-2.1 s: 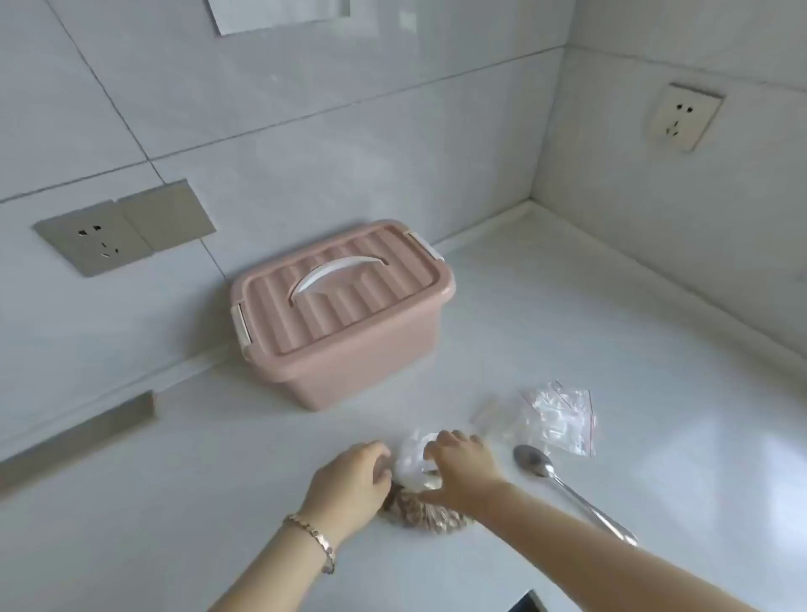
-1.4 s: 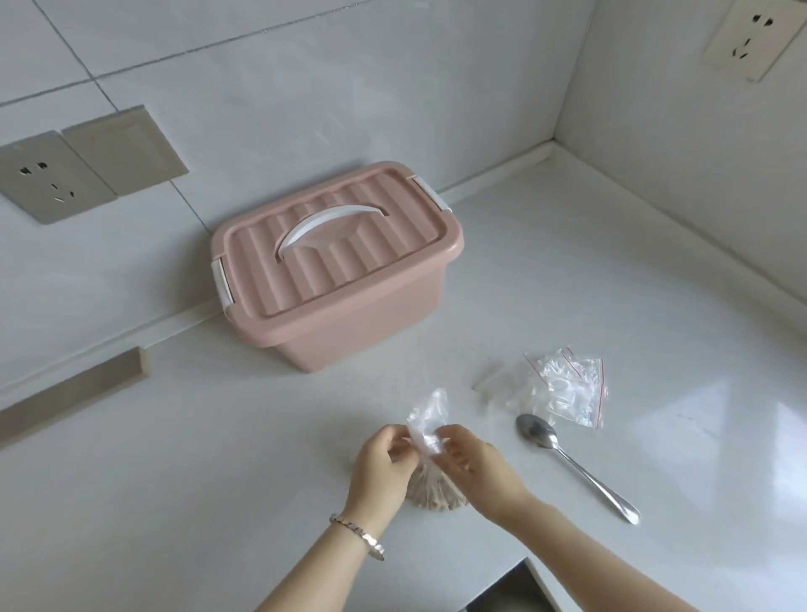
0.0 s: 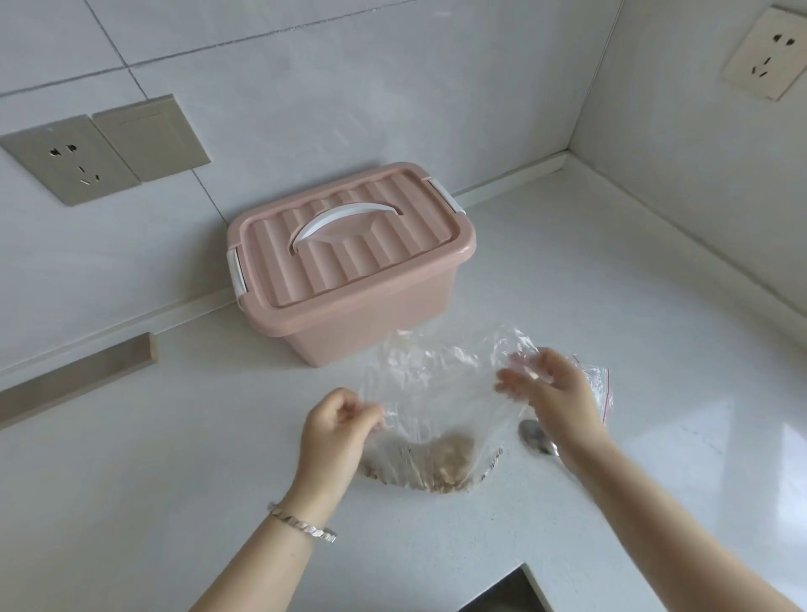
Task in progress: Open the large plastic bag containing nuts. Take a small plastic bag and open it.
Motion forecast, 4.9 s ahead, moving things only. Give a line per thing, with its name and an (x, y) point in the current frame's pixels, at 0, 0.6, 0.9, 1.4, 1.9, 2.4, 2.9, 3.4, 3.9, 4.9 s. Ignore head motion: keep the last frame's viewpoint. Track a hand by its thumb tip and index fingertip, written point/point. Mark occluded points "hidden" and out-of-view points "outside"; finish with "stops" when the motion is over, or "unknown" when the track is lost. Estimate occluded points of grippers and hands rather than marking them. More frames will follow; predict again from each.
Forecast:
large clear plastic bag of nuts: (435, 423) (441, 443) (431, 481) (447, 477) (426, 459) (418, 453) (419, 456) (434, 449) (442, 440) (456, 472)
small clear zip bag: (510, 387) (510, 387) (510, 387) (510, 387) (510, 387) (510, 387) (510, 387) (510, 387) (510, 387) (492, 395)
left hand: (377, 407)/(367, 418) (388, 393)/(414, 412) (386, 459)/(386, 503) (355, 439)/(389, 460) (377, 411)/(380, 425) (347, 458)/(368, 424) (397, 435)/(405, 441) (381, 476)/(407, 420) (404, 461)/(400, 408) (414, 442)/(425, 424)
right hand: (498, 368)/(503, 357) (506, 385)/(460, 391) (499, 409)/(459, 447) (497, 433)/(476, 423) (460, 430)/(450, 414) (481, 454)/(449, 418) (443, 443)/(431, 452) (481, 486)/(456, 403) (524, 379)/(522, 367) (497, 398)/(502, 377)

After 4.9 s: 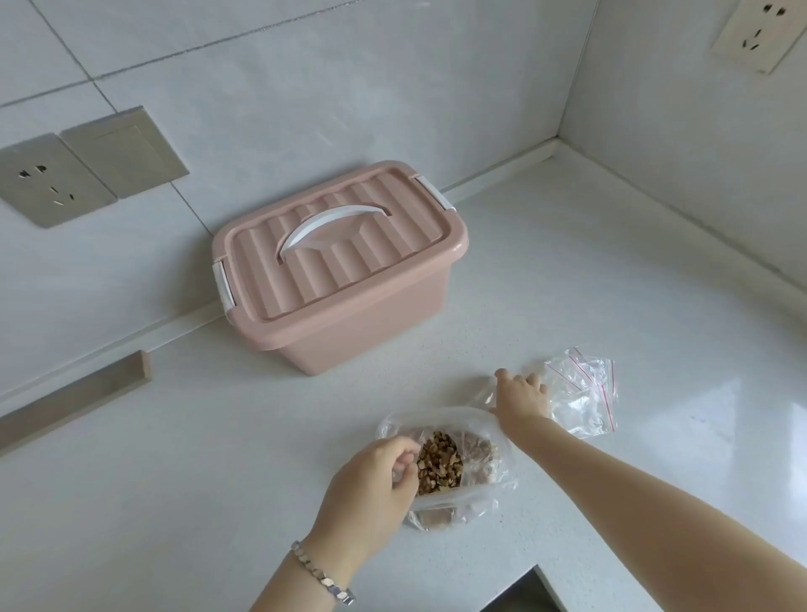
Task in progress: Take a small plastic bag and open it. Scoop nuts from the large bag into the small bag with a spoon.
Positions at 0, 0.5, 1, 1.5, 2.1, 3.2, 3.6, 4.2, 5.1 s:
metal spoon: (563, 453) (563, 453) (563, 453) (563, 453) (563, 453) (563, 453) (563, 453) (563, 453) (541, 436)
small clear zip bag: (494, 394) (459, 411) (444, 414) (450, 439) (457, 452) (462, 485) (464, 497) (483, 495) (385, 479)
left hand: (415, 452)/(426, 431) (471, 423)/(447, 378) (435, 416)/(413, 386) (472, 428)/(472, 422) (466, 449)/(482, 461) (509, 535)/(475, 433) (513, 515)/(478, 443) (517, 520)/(481, 448) (414, 494)/(388, 441)
right hand: (499, 396)/(503, 375) (460, 419)/(467, 415) (484, 408)/(475, 425) (465, 432)/(442, 436) (461, 463)/(451, 483) (477, 475)/(487, 489) (477, 473)/(487, 479) (510, 454)/(516, 474) (564, 444)/(555, 453)

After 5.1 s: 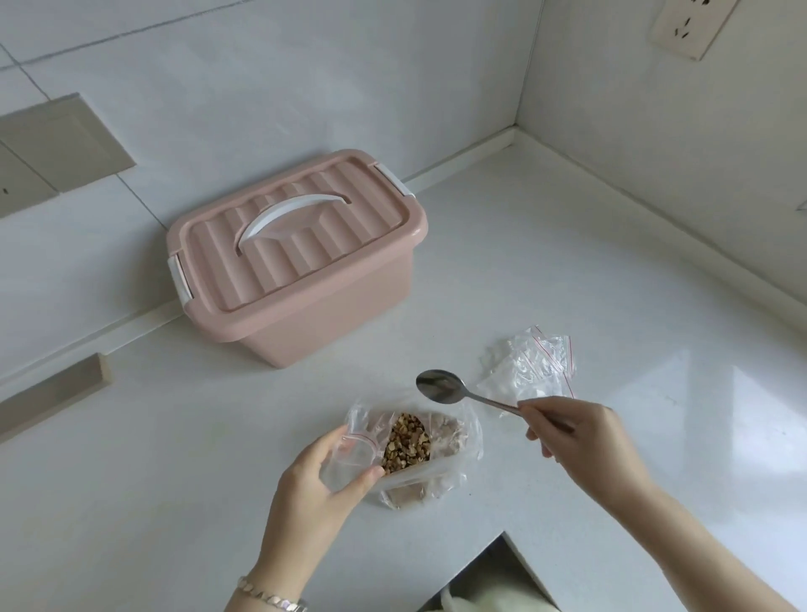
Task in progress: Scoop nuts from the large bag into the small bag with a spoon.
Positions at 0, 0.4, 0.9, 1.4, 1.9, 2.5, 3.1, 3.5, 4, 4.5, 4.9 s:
metal spoon: (492, 403) (453, 420) (435, 434) (444, 453) (472, 407) (387, 429) (430, 430) (429, 451) (462, 448) (424, 428) (435, 415)
small clear zip bag: (352, 459) (341, 471) (336, 473) (332, 476) (372, 455) (379, 445) (341, 456) (337, 465) (350, 473) (383, 459) (357, 458)
left hand: (380, 470)/(354, 423) (371, 482)/(343, 436) (370, 489)/(334, 428) (369, 494)/(331, 434) (404, 471)/(373, 413) (410, 456)/(381, 402) (372, 475)/(339, 423) (372, 478)/(338, 432) (384, 487)/(347, 436) (410, 467)/(380, 412) (387, 467)/(355, 422)
right hand: (520, 412)/(511, 421) (476, 400)/(475, 423) (457, 425)/(450, 433) (473, 442)/(465, 450) (528, 382)/(508, 398) (450, 413)/(436, 411) (459, 422)/(448, 426) (458, 442)/(449, 451) (506, 429)/(488, 440) (466, 398)/(455, 416) (481, 402)/(470, 414)

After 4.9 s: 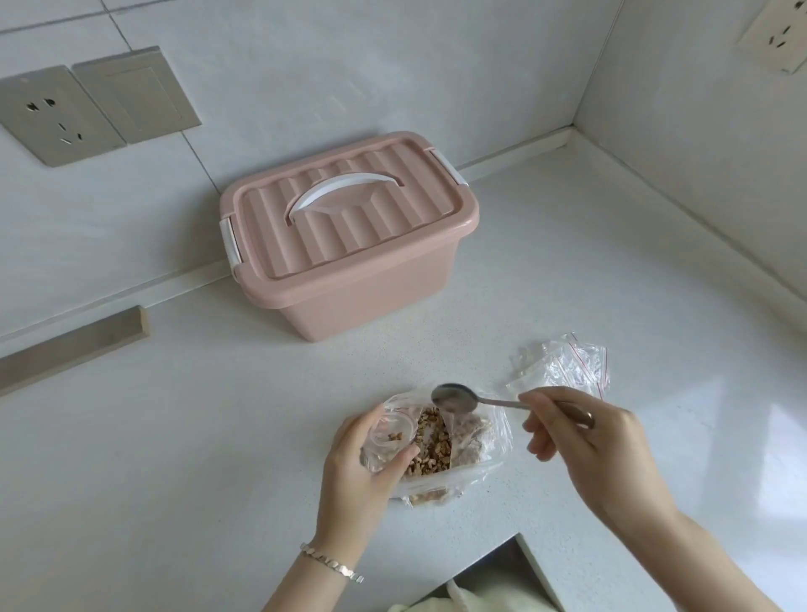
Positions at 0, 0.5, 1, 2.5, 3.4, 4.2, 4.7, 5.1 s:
metal spoon: (502, 404) (463, 445) (485, 461) (463, 447) (499, 449) (482, 416) (509, 404) (467, 442)
small clear zip bag: (388, 439) (360, 435) (362, 434) (356, 441) (382, 440) (411, 439) (385, 441) (332, 463)
left hand: (417, 452)/(390, 403) (386, 453)/(356, 405) (394, 448)/(358, 402) (382, 457)/(355, 410) (414, 455)/(380, 404) (439, 453)/(414, 400) (410, 447)/(381, 403) (357, 472)/(330, 436)
right hand: (528, 400)/(515, 410) (478, 434)/(471, 452) (513, 450)/(500, 461) (467, 442)/(462, 450) (533, 434)/(518, 448) (501, 406)/(486, 407) (544, 395)/(521, 416) (482, 436)/(472, 446)

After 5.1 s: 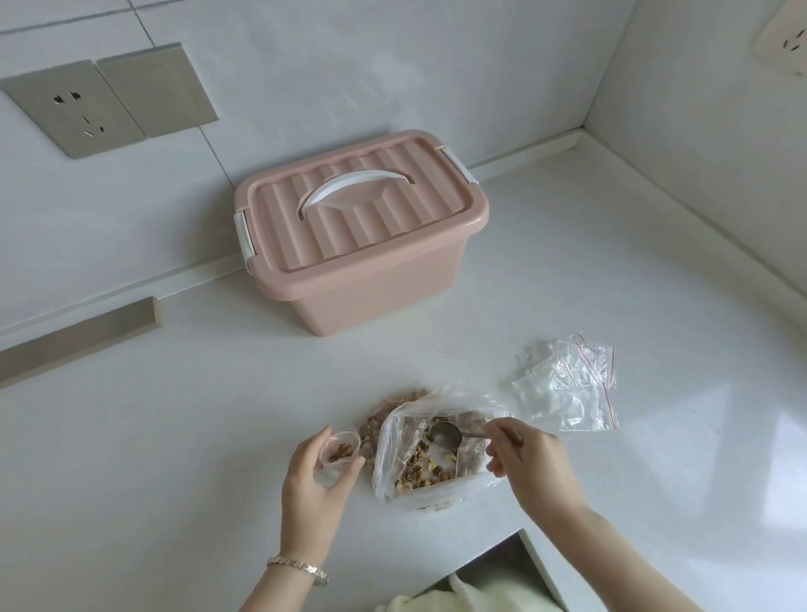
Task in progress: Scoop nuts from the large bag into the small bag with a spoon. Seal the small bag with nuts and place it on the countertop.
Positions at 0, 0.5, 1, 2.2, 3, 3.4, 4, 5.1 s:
metal spoon: (473, 435) (466, 463) (522, 421) (475, 455) (501, 449) (518, 403) (473, 428) (491, 459)
small clear zip bag: (339, 453) (344, 458) (371, 421) (358, 431) (370, 430) (409, 437) (422, 446) (343, 350)
left hand: (363, 463)/(338, 427) (370, 461)/(333, 427) (399, 435)/(367, 386) (379, 442)/(352, 395) (394, 439)/(367, 389) (429, 452)/(411, 398) (441, 451)/(420, 398) (387, 377)/(362, 362)
right hand: (488, 430)/(478, 439) (485, 449)/(473, 459) (569, 401)/(548, 415) (492, 439)/(482, 456) (542, 432)/(525, 444) (561, 367)/(541, 395) (497, 413)/(486, 434) (513, 457)/(505, 462)

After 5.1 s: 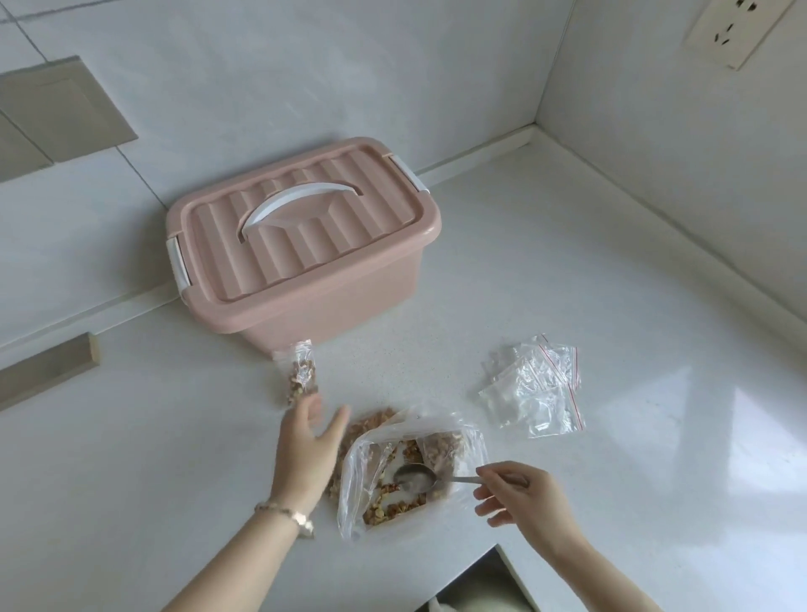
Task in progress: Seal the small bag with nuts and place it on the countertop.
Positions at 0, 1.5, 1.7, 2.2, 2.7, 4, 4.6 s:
metal spoon: (459, 480) hidden (455, 513) (455, 513) hidden hidden hidden
small clear zip bag: (552, 409) (425, 420) (391, 453) (396, 460) (392, 468) (414, 501) (410, 509)
left hand: (346, 405)/(319, 388) (426, 422)/(422, 419) (392, 449)/(392, 436) (390, 452)/(387, 452) (413, 452)/(427, 458) (452, 553)/(437, 427) (464, 563)/(423, 439)
right hand: (481, 476)/(473, 482) (438, 449)/(421, 447) (450, 446)/(429, 417) (426, 443)/(417, 454) (406, 477)/(391, 471) (433, 482)/(443, 503) (421, 477)/(440, 502)

